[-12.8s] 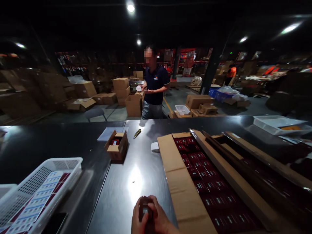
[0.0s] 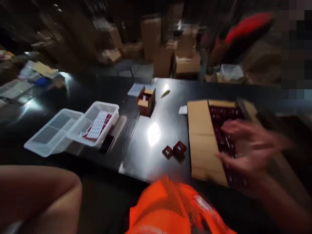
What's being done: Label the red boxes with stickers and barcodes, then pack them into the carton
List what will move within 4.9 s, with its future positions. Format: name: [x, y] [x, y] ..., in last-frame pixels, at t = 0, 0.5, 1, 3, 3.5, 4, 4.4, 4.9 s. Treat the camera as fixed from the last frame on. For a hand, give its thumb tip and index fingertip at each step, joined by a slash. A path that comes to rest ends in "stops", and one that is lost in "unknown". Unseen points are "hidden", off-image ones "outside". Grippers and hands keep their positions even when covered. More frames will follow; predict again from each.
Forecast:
stack of small red boxes: [179, 150] [179, 150] [179, 150] hidden hidden [153, 131] stops
small red box: [168, 152] [168, 152] [168, 152] [153, 134] [146, 135] stops
small open cardboard carton: [146, 101] [146, 101] [146, 101] [146, 101] [146, 101] [144, 82] [144, 86] [154, 99]

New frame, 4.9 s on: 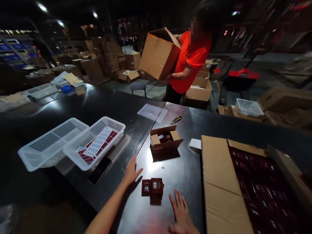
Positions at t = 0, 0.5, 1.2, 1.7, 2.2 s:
left hand: [141, 168]/[137, 156] [125, 190]/[125, 180] [124, 190]/[125, 180] [137, 199]/[132, 186] [125, 151]/[122, 146]

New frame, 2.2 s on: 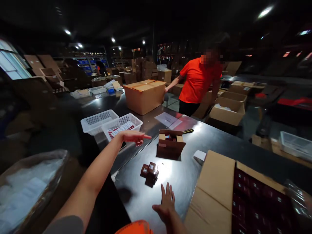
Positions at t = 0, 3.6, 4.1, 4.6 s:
right hand: [154, 208]/[163, 185] [160, 196]/[160, 184] [160, 196]/[160, 185] [152, 208]/[162, 186]

